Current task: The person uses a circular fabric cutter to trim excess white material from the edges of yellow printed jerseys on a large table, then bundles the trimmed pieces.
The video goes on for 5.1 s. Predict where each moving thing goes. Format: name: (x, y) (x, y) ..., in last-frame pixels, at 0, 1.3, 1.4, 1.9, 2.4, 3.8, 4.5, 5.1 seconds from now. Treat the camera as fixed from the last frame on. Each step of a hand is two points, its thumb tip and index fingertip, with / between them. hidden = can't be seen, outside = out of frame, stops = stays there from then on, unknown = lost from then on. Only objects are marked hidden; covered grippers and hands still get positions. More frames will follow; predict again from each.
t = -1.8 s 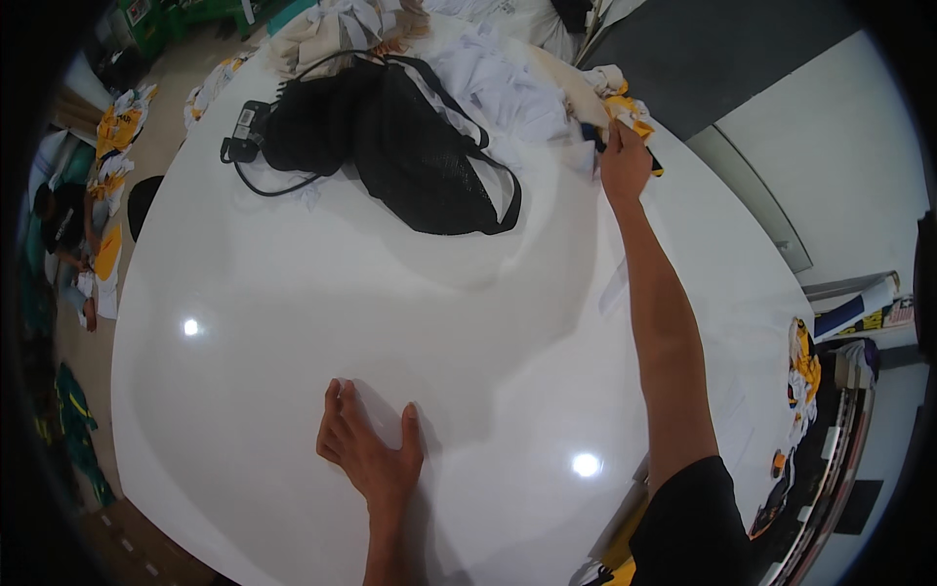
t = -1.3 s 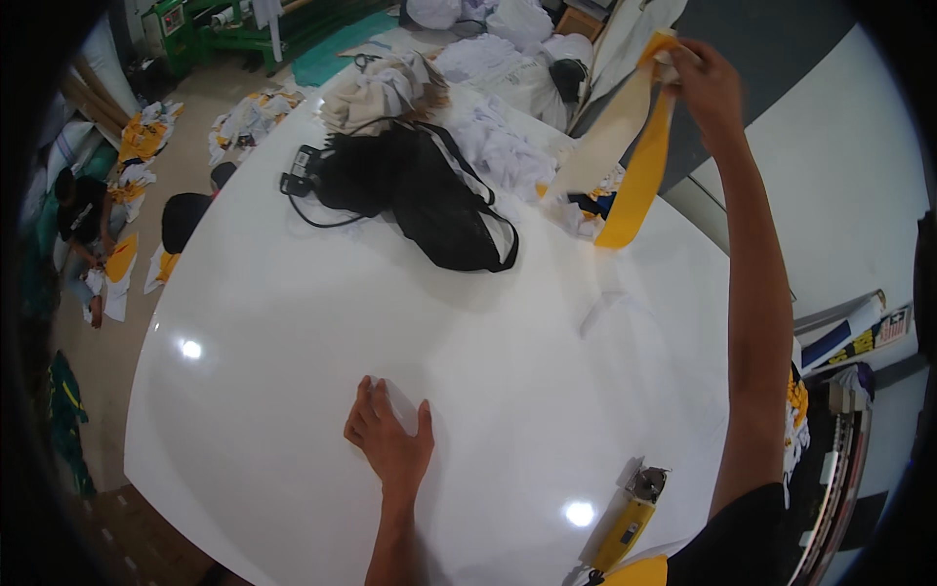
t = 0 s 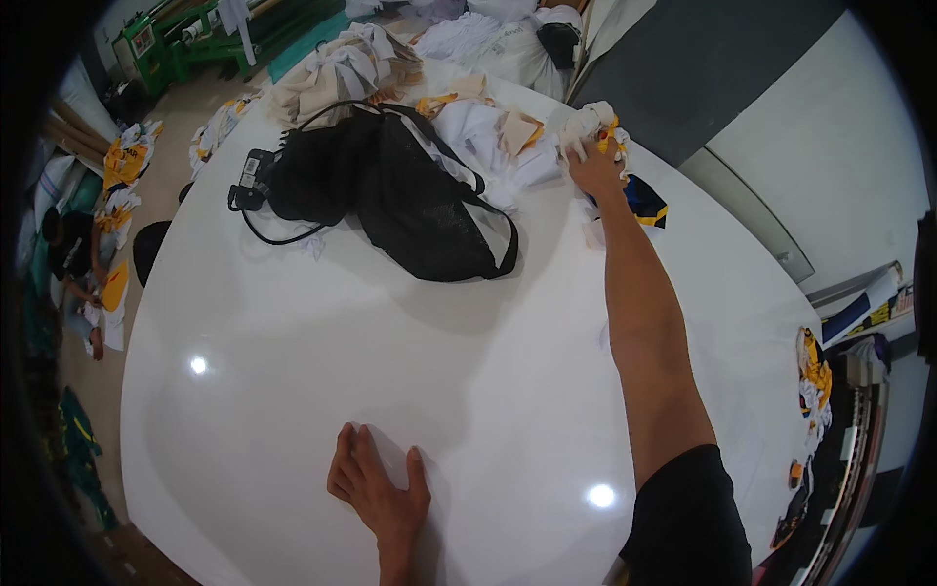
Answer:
yellow, navy and red fabric bundle: (632, 183) (466, 569) (464, 577) outside outside outside (479, 572) (438, 585)
cream knotted fabric bundle: (586, 126) outside outside hidden hidden hidden hidden hidden
left hand: (408, 457)/(361, 432) outside outside outside outside outside outside outside
right hand: (581, 154)/(595, 151) outside outside outside outside outside outside outside

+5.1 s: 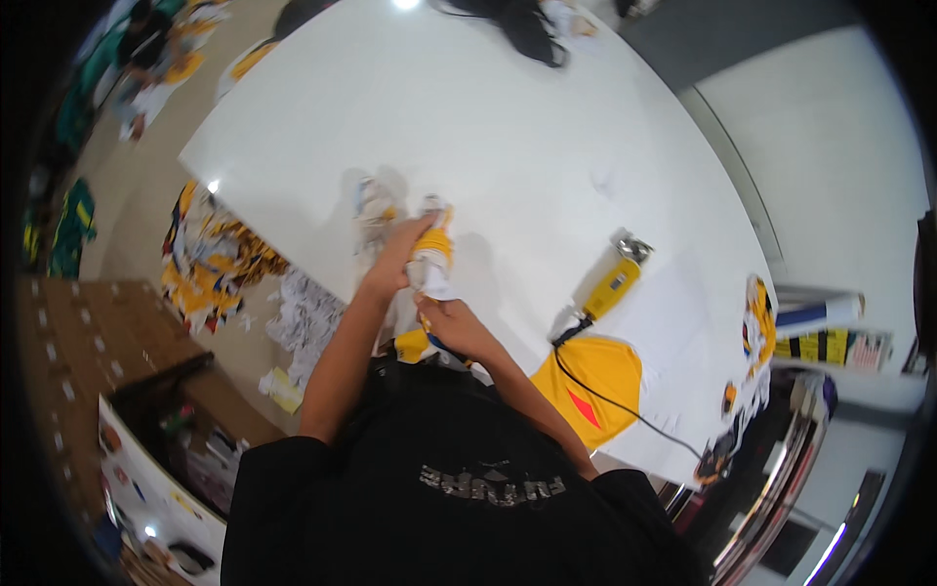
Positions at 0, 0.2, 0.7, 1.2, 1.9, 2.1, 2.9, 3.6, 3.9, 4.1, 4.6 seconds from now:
yellow, navy and red fabric bundle: (430, 278) (435, 280) (442, 284) (484, 276) (484, 271) (480, 278) (458, 263) (408, 253) (403, 256) (406, 258) (413, 230)
cream knotted fabric bundle: (376, 217) (376, 217) (376, 217) (376, 217) (376, 217) (376, 217) (376, 217) (356, 221) (352, 218) (357, 218) hidden
left hand: (432, 220)/(434, 218) (428, 201)/(428, 208) (462, 230)/(463, 223) (492, 292)/(475, 243) (494, 282)/(489, 267) (511, 278)/(506, 277) (410, 241)/(399, 239) (418, 246)/(412, 233) (403, 247)/(402, 243) (405, 240)/(406, 242) (415, 213)/(414, 234)
right hand: (417, 298)/(419, 316) (437, 303)/(442, 327) (436, 301)/(441, 303) (507, 253)/(505, 254) (525, 247)/(504, 252) (525, 241)/(503, 245) (476, 217)/(476, 209) (413, 284)/(412, 248) (422, 298)/(423, 274) (438, 312)/(443, 290) (453, 303)/(455, 288)

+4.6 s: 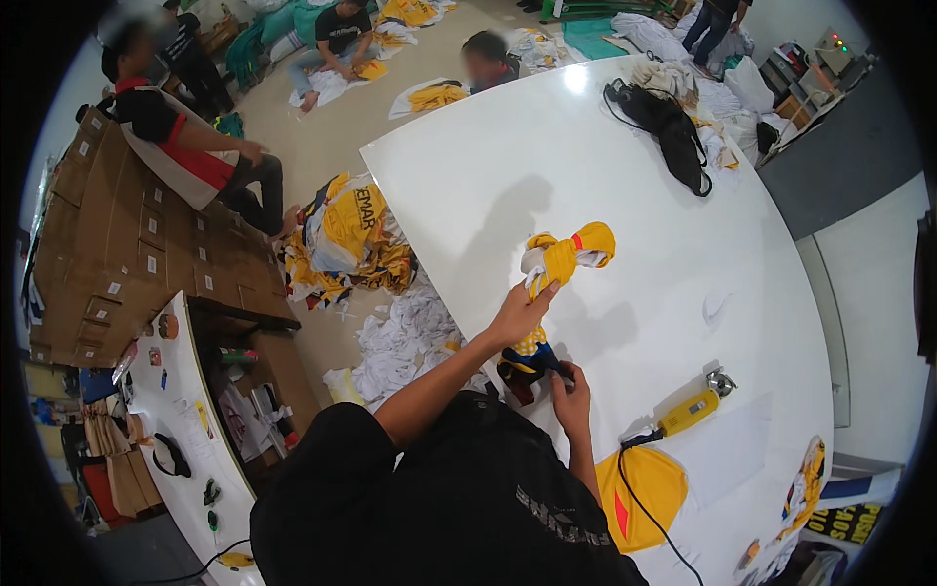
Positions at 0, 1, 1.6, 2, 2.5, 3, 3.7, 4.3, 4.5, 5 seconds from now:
yellow electric rotary fabric cutter: (690, 410) (690, 410) (690, 410) (690, 410) (690, 410) (690, 410) (691, 406) (692, 403) (685, 402) (713, 489)
yellow, navy and red fabric bundle: (545, 300) (535, 315) (586, 356) (593, 356) (590, 353) (595, 361) (755, 203) (752, 172) stops
left hand: (554, 287)/(546, 304) (548, 312)/(536, 330) (585, 374)/(565, 387) (598, 369)/(584, 374) (601, 358)/(583, 365) (577, 336)/(568, 322) (521, 271)/(512, 251) (516, 265)/(507, 247) (515, 260)/(506, 242) (654, 383)/(667, 369)
right hand: (554, 375)/(560, 364) (556, 369)/(559, 362) (621, 347)/(601, 329) (626, 337)/(623, 329) (620, 344)/(600, 327) (652, 328)/(632, 315) (802, 228)/(780, 222) (682, 410)/(686, 418) (683, 396)/(683, 412) (713, 493)/(705, 483)

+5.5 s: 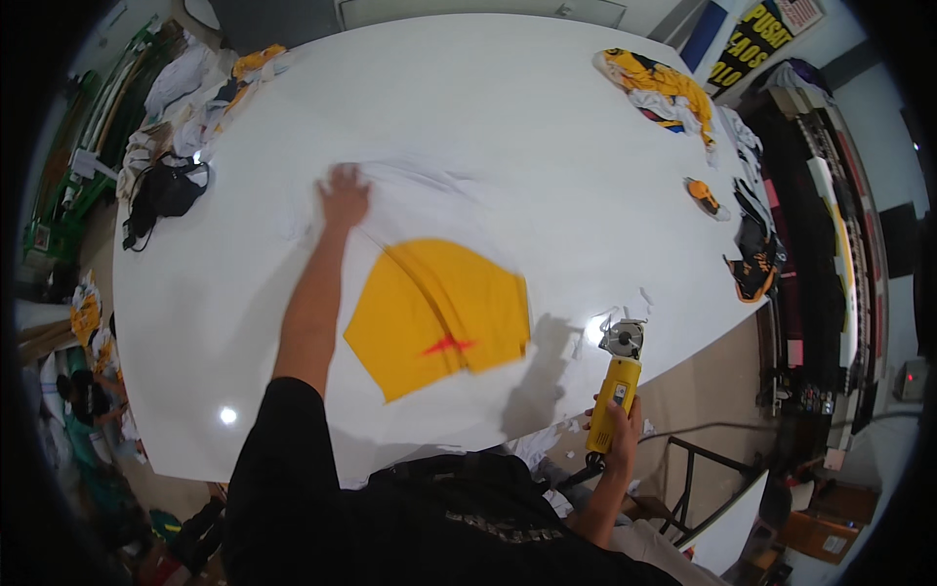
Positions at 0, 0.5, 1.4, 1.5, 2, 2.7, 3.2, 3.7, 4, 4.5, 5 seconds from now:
yellow electric rotary fabric cutter: (613, 396) (537, 365) (489, 389) (486, 385) (485, 381) (471, 364) (459, 332) (449, 288) (471, 363) (480, 406) (468, 410)
yellow jersey panel with red mark: (438, 315) (381, 282) (342, 333) (343, 334) (343, 334) (343, 334) (343, 334) (342, 337) (306, 372) (314, 403) (316, 402)
left hand: (362, 187)/(347, 167) (378, 368)/(342, 314) (330, 409)/(297, 351) stops
right hand: (608, 400)/(613, 389) (531, 384)/(556, 362) (497, 414)/(512, 382) (494, 409)/(508, 379) (494, 406)/(508, 374) (478, 392)/(494, 368) (465, 360)/(485, 335) (456, 316)/(475, 289) (482, 387)/(494, 353) (501, 425)/(501, 387) (492, 426)/(485, 390)

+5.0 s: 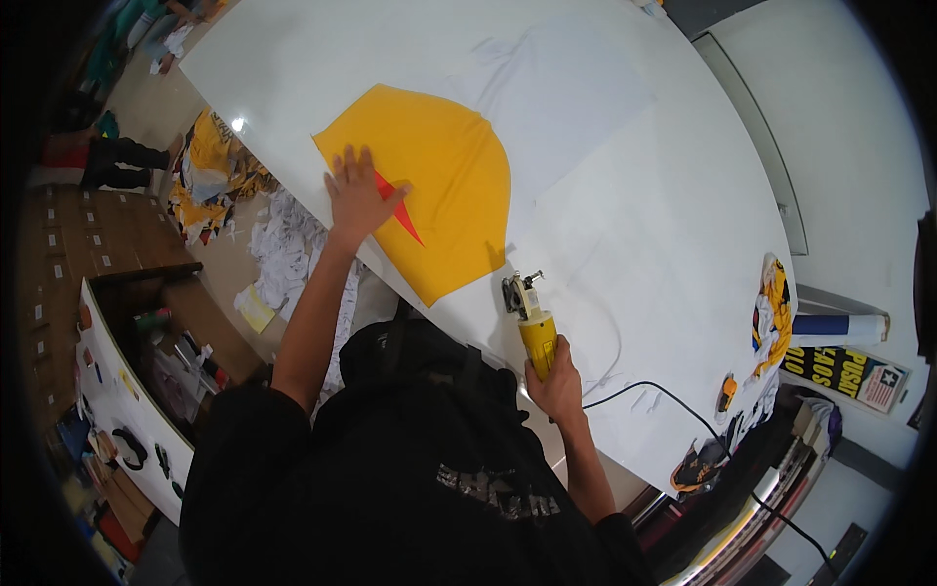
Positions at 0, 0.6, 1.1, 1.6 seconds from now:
yellow electric rotary fabric cutter: (536, 335) (534, 333) (529, 314) (528, 294)
left hand: (407, 189)/(363, 147) (435, 292)/(410, 217) unknown
right hand: (530, 365)/(558, 337) (528, 362)/(556, 333) (521, 343)/(550, 315) (517, 326)/(547, 299)

